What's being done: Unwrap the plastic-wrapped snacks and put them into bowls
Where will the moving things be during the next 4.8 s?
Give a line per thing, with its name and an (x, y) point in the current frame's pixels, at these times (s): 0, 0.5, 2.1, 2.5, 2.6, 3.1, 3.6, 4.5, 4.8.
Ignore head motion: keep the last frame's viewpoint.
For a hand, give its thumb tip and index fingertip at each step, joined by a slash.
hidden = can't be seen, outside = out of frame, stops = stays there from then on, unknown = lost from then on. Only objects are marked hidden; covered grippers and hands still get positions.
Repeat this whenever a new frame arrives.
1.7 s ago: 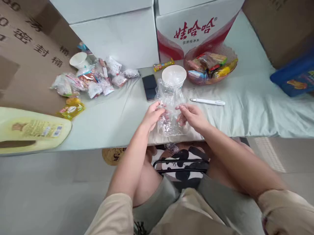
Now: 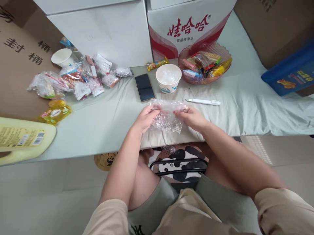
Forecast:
clear plastic wrap: (167, 116) (167, 118) (160, 84) (161, 86) hidden hidden hidden hidden hidden
dark brown snack packet: (123, 72) (123, 72) (123, 72) (123, 72) (123, 72) (117, 64) (173, 106) (170, 109) (166, 111)
clear plastic wrap: (123, 72) (123, 72) (123, 72) (123, 72) (123, 72) (117, 64) (173, 105) (172, 108) (167, 110)
white utility knife: (204, 102) (204, 102) (204, 102) (204, 102) (204, 102) (204, 102) (204, 102) (187, 110) (195, 107)
left hand: (163, 111)/(161, 109) (159, 112)/(155, 112) (158, 111)/(156, 115) (154, 111)/(153, 115) (155, 110)/(154, 114) (154, 109)/(152, 112) (179, 115)/(173, 104) (171, 118)/(169, 106) (164, 115)/(161, 105)
right hand: (173, 112)/(174, 113) (185, 107)/(179, 111) (151, 80)/(159, 77) (140, 64)/(146, 63) (132, 73)/(131, 70) (123, 68)/(125, 69) (182, 118)/(182, 116) (186, 112)/(181, 111) (195, 109)/(191, 108)

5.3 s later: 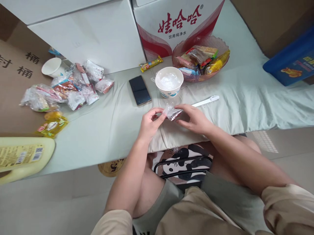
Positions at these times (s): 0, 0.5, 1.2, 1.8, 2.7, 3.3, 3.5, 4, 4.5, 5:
dark brown snack packet: (174, 114) (168, 121) (164, 119) (165, 116) (170, 128) (169, 117) (169, 116) (171, 116) (173, 117) (179, 121)
clear plastic wrap: (171, 113) (162, 118) (158, 117) (163, 116) (166, 132) (168, 123) (172, 124) (170, 124) (169, 119) (178, 131)
left hand: (167, 114)/(166, 114) (152, 112)/(145, 110) (153, 113)/(148, 110) (142, 115)/(137, 110) (154, 135)/(151, 142) (160, 134)/(157, 122) (163, 130)/(162, 123) (165, 125)/(163, 121) (167, 120)/(168, 123) (173, 128)/(171, 132)
right hand: (178, 119)/(173, 110) (174, 125)/(171, 121) (170, 123)/(165, 121) (192, 112)/(187, 116) (183, 133)/(184, 134) (184, 128)/(175, 119) (182, 130)/(181, 131) (183, 127)/(183, 129) (190, 116)/(187, 115) (187, 110)/(189, 110)

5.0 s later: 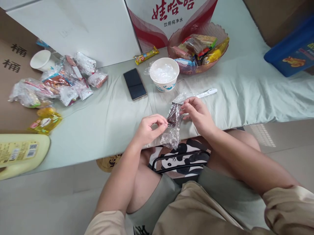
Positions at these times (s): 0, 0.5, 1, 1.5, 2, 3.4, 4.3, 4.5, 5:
dark brown snack packet: (173, 115) (167, 110) (167, 118) (160, 115) (169, 120) (211, 42) (210, 54) stops
clear plastic wrap: (172, 125) (169, 104) (167, 122) (160, 121) (164, 126) (165, 117) (165, 125) (167, 122) (176, 119)
left hand: (168, 123)/(165, 127) (152, 108)/(151, 112) (163, 119)/(161, 119) (137, 109)/(137, 107) (151, 110)/(148, 117) (135, 94)/(137, 107) (136, 98)/(135, 115) (138, 98)/(132, 109) (154, 126)/(152, 115)
right hand: (181, 104)/(185, 104) (190, 103)/(192, 97) (175, 125)/(167, 120) (177, 133)/(172, 131) (177, 121)/(183, 97) (216, 51)/(205, 47) (179, 104)/(185, 107) (192, 100)/(201, 105) (207, 88)/(214, 98)

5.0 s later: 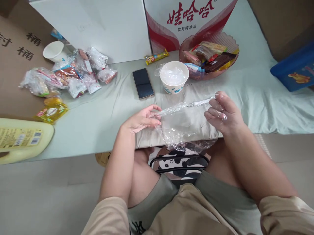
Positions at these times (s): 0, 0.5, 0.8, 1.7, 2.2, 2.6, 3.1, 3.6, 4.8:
clear plastic wrap: (183, 121) (185, 118) (180, 118) (162, 121) (167, 121) (155, 128) (156, 133) (163, 137) (165, 120)
left hand: (160, 126)/(158, 115) (158, 113)/(155, 102) (150, 103)/(147, 96) (134, 122)/(121, 116) (140, 137)/(141, 136) (138, 140)/(135, 137) (132, 125)/(127, 122) (147, 123)/(147, 119) (132, 106)/(130, 103)
right hand: (216, 95)/(221, 104) (224, 90)/(227, 102) (220, 90)/(226, 103) (199, 121)/(203, 112) (204, 126)/(202, 117) (179, 136)/(181, 136) (186, 132)/(181, 116) (177, 148)/(172, 117) (199, 119)/(198, 115)

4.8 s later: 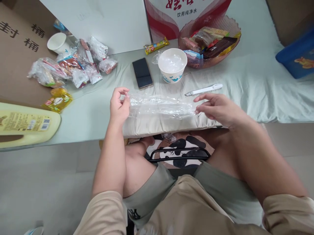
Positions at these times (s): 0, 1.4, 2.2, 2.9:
clear plastic wrap: (162, 107) (172, 106) (171, 111) (168, 109)
left hand: (130, 94)/(129, 92) (167, 101)/(167, 101) (153, 91)/(155, 100) (164, 105)/(163, 101)
right hand: (194, 106)/(194, 102) (175, 103)/(177, 102) (184, 103)/(180, 108) (176, 104)/(179, 89)

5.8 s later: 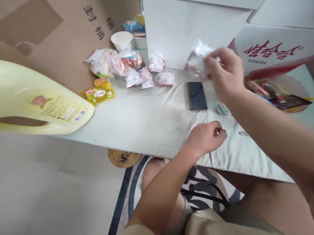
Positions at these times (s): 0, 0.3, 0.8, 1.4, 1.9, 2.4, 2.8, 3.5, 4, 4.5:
white utility knife: hidden hidden (263, 131) (262, 135) (269, 130) outside stops
plastic-wrapped red and white snack: (200, 62) (280, 140) (229, 115) (215, 111) (222, 123) (225, 127) (227, 126) (229, 134) (227, 131) (222, 133)
left hand: (225, 131)/(221, 135) (229, 123)/(228, 125) (243, 121)/(232, 109) (233, 118)/(214, 108) (220, 130)/(219, 123) (231, 113)/(220, 116) (209, 112)/(202, 113) (231, 136)/(218, 133) (215, 117)/(209, 120) (210, 115)/(203, 117)
right hand: (219, 68)/(220, 69) (257, 139)/(266, 119) (258, 132)/(251, 126) (244, 134)/(234, 137) (245, 134)/(236, 127) (232, 140)/(228, 128) (261, 131)/(256, 132) (233, 142)/(228, 127) (244, 136)/(236, 130) (239, 137)/(231, 131)

